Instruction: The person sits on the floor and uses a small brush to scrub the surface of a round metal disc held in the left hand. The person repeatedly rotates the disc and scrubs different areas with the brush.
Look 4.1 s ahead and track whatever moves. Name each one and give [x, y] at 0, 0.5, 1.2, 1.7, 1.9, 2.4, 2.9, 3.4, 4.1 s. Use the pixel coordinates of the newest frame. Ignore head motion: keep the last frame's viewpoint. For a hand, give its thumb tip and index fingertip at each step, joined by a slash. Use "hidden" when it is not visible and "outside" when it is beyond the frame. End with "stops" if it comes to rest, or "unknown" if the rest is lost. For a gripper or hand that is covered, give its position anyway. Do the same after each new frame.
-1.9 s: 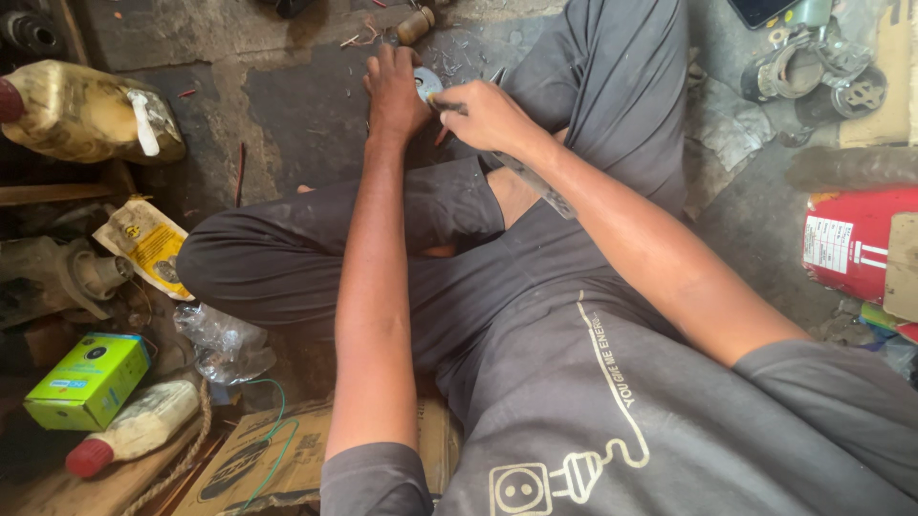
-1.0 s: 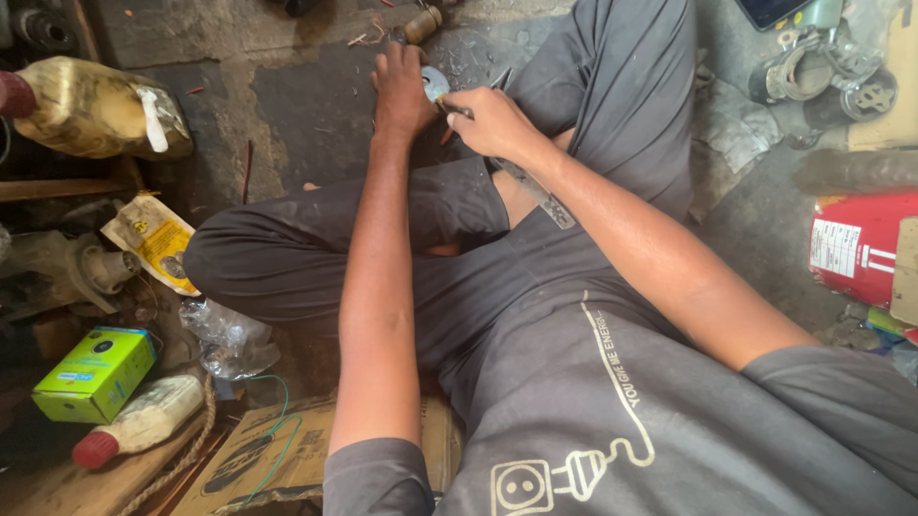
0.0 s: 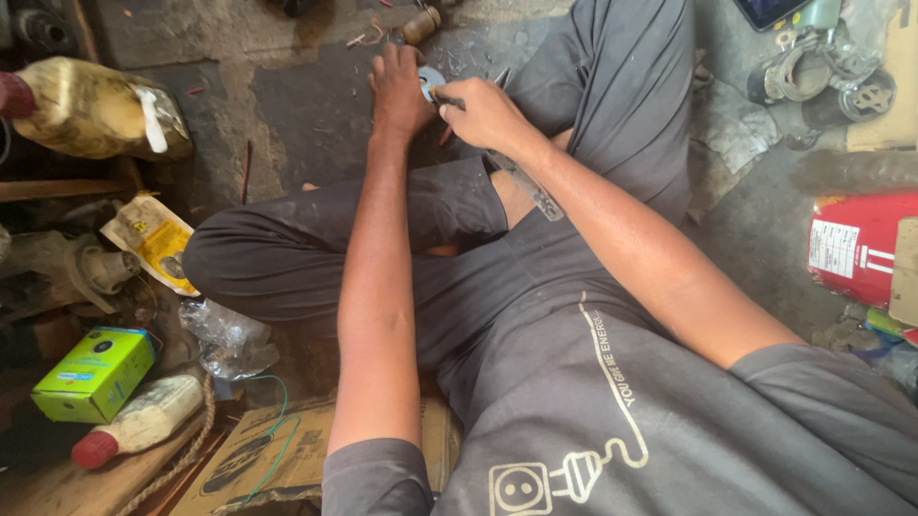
left hand: [439, 93]/[418, 57] [438, 93]/[414, 55] [435, 99]/[408, 55] [437, 97]/[409, 57] [439, 98]/[411, 58] [435, 102]/[418, 57] [436, 102]/[423, 60] [440, 103]/[424, 62] [437, 112]/[428, 66]

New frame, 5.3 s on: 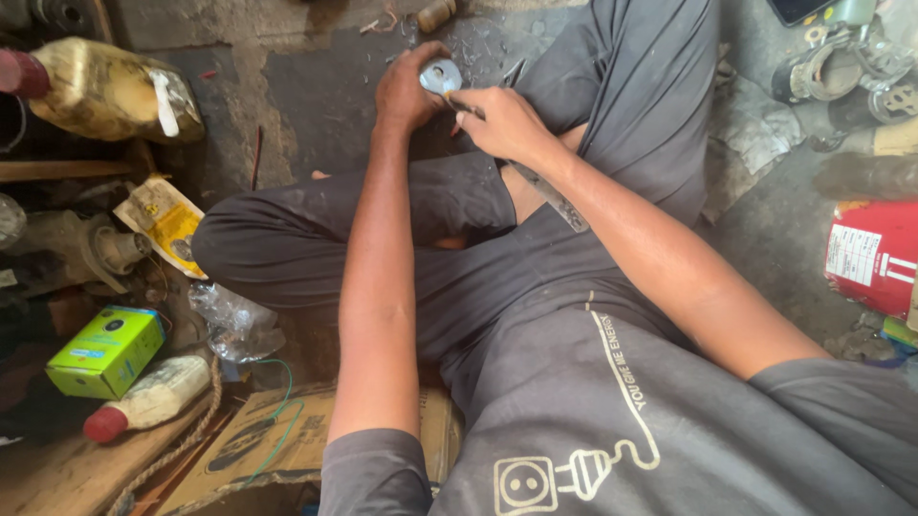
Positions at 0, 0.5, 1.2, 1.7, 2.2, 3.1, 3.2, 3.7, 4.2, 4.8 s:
long thin metal brush tool with yellow tip: [515, 163] [512, 162] [510, 155] [506, 161] [503, 160] [498, 154] [498, 156] [507, 159] [503, 158] [499, 152]

